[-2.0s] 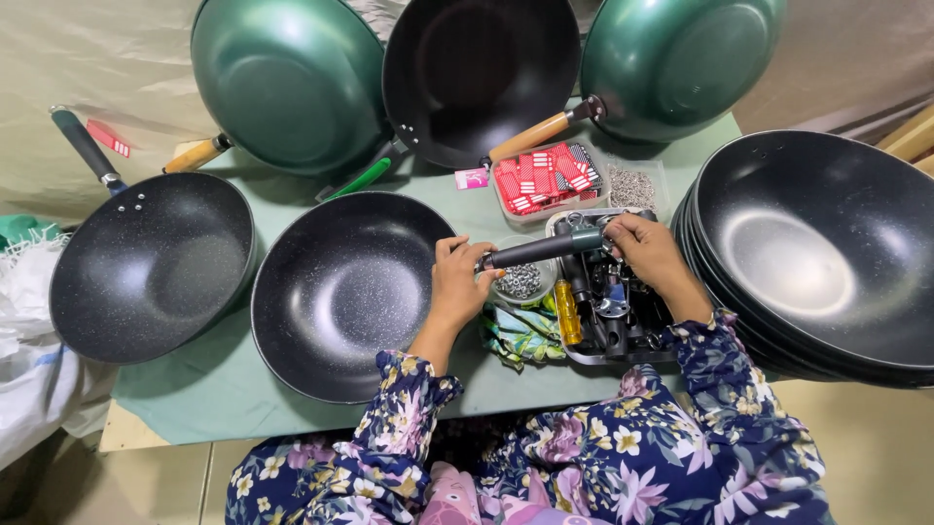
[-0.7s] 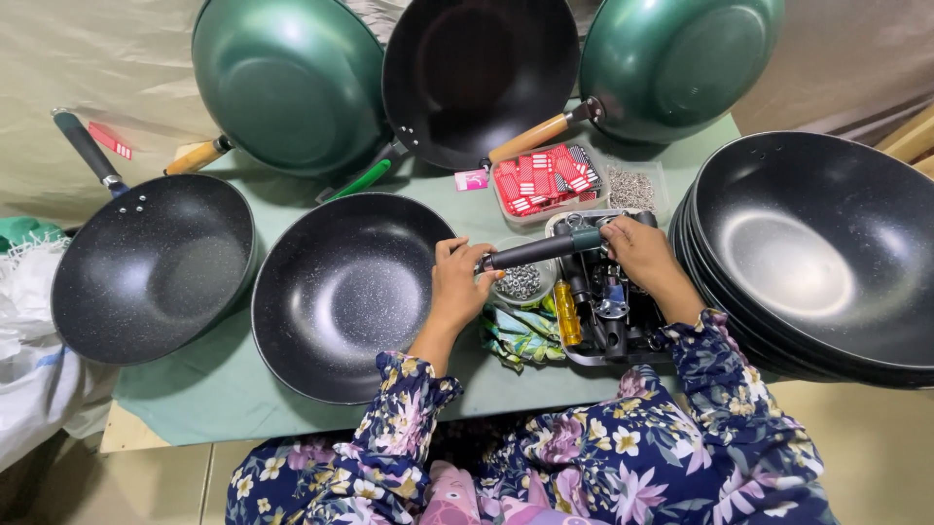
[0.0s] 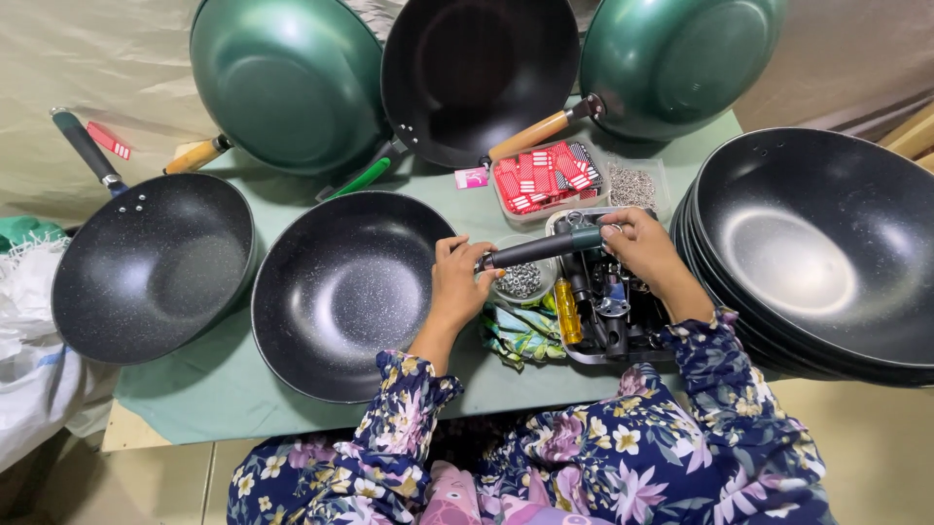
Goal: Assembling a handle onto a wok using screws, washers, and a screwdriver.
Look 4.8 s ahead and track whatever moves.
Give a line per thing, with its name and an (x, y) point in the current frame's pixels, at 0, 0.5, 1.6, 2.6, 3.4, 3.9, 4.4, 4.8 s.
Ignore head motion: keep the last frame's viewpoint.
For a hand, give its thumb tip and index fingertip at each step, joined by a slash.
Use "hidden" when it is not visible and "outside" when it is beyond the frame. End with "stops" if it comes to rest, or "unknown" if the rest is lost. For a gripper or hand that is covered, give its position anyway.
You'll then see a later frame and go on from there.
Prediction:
right hand: (607, 229)/(606, 219) (609, 226)/(600, 231) (608, 237)/(603, 223) (609, 246)/(609, 222) (604, 227)/(606, 243) (602, 226)/(601, 232) (609, 236)/(602, 236) (603, 230)/(604, 225)

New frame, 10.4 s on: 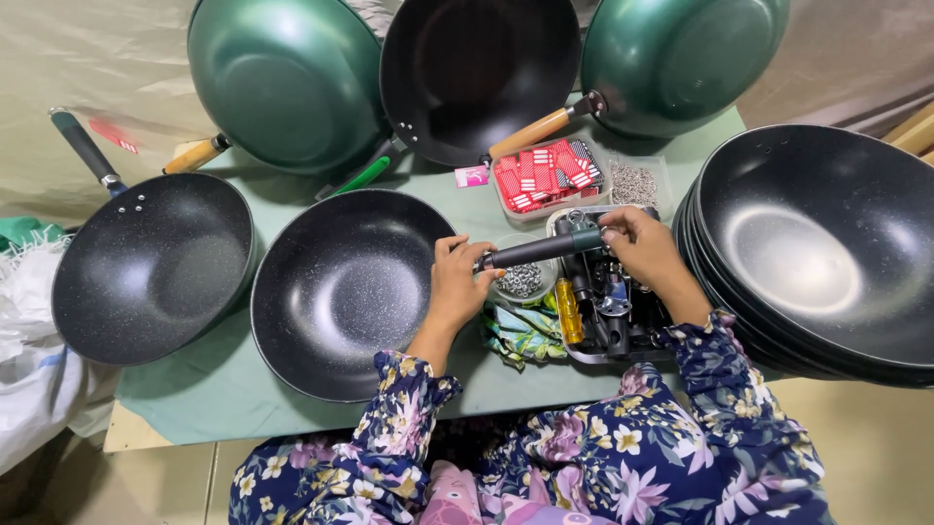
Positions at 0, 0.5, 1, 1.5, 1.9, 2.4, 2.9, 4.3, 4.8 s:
black and green wok handle: (546, 248) (546, 248) (547, 248) (548, 249) (547, 249) (550, 251) (592, 237) stops
left hand: (501, 272)/(493, 252) (500, 273)/(492, 252) (499, 273)/(492, 251) (500, 274)/(493, 252) (499, 274)/(492, 252) (500, 277)/(493, 253) (497, 229)/(501, 230) (627, 147)/(623, 174) (600, 129)/(618, 143)
right hand: (611, 237)/(604, 222) (606, 234)/(599, 233) (606, 232)/(605, 228) (605, 225)/(607, 229) (606, 225)/(607, 228) (609, 231)/(609, 237) (643, 182)/(638, 178) (642, 173)/(644, 177) (648, 133)/(645, 130)

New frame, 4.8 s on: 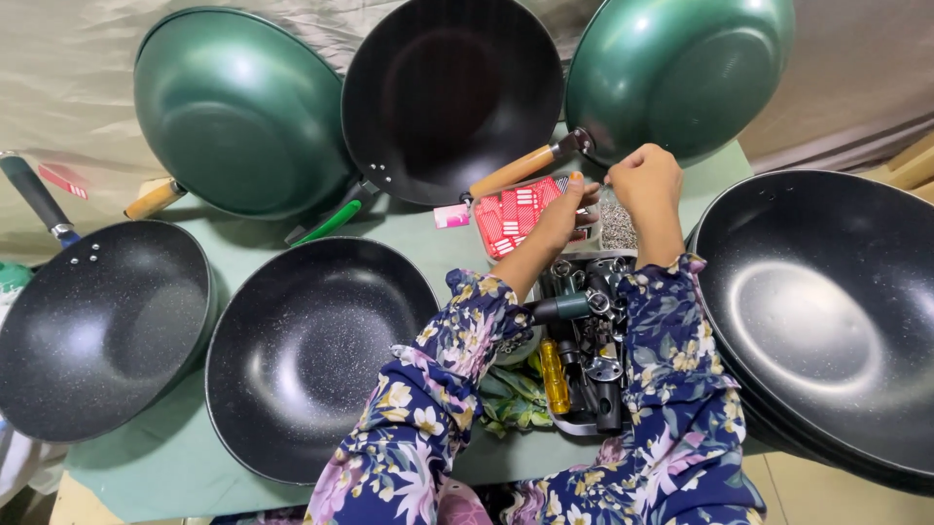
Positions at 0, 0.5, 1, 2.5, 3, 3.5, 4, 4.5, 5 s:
red and white tag: hidden hidden hidden (414, 295) (421, 390) (430, 402) (434, 407) (438, 413) (438, 413)
short metal ball chain: (601, 184) (555, 189) hidden hidden (423, 341) (401, 374) (400, 378) (397, 381) (392, 381)
left hand: (575, 173)/(596, 184) (549, 202)/(553, 195) (509, 211)/(512, 209) (409, 296)/(402, 288) (411, 382)/(400, 363) (423, 388)/(419, 364) (429, 390)/(423, 367) (432, 397)/(427, 373) (430, 397)/(427, 376)
right hand: (624, 176)/(621, 173) (563, 179)/(557, 167) (546, 217)/(537, 216) (437, 305)/(437, 294) (435, 347)/(424, 338) (410, 368)/(400, 362) (411, 376)/(397, 371) stops

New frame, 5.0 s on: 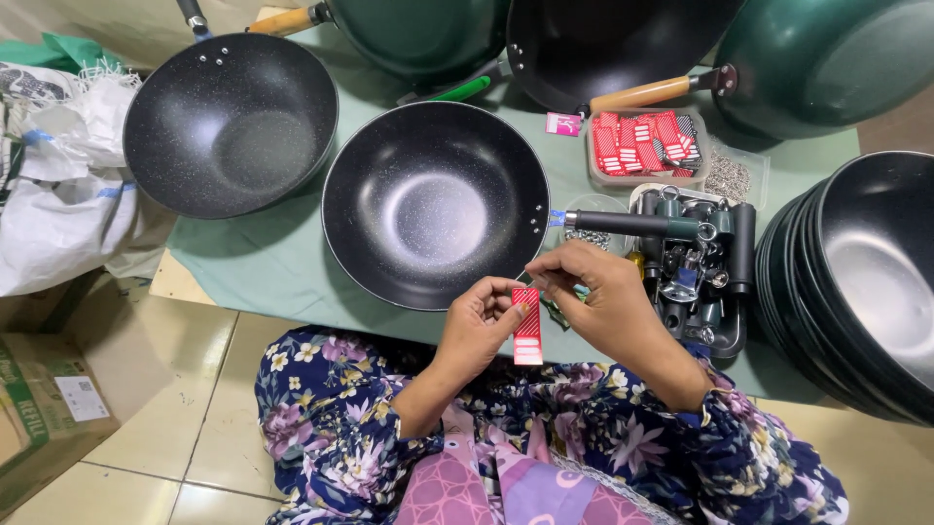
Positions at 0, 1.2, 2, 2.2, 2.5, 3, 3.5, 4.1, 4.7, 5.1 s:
red and white tag: (527, 325) (528, 328) (530, 329) (529, 329) (529, 331) (522, 322) (509, 310) (539, 272) (632, 252) (685, 277)
short metal ball chain: (522, 274) (519, 279) (520, 279) (520, 279) (520, 284) (515, 273) (511, 267) (531, 257) (638, 228) (711, 255)
left hand: (525, 308)/(523, 288) (526, 310)/(524, 290) (528, 312)/(524, 292) (528, 312)/(526, 291) (529, 313)/(525, 293) (523, 304)/(520, 281) (502, 274)/(515, 275) (539, 265)/(523, 242) (630, 227)/(613, 203) (703, 245)/(699, 238)
right hand: (544, 274)/(530, 270) (538, 284)/(527, 279) (538, 287)/(522, 284) (540, 286)/(528, 284) (539, 289)/(526, 287) (532, 291)/(527, 279) (527, 282)/(523, 277) (542, 259)/(540, 250) (652, 234)/(657, 220) (740, 252)/(741, 245)

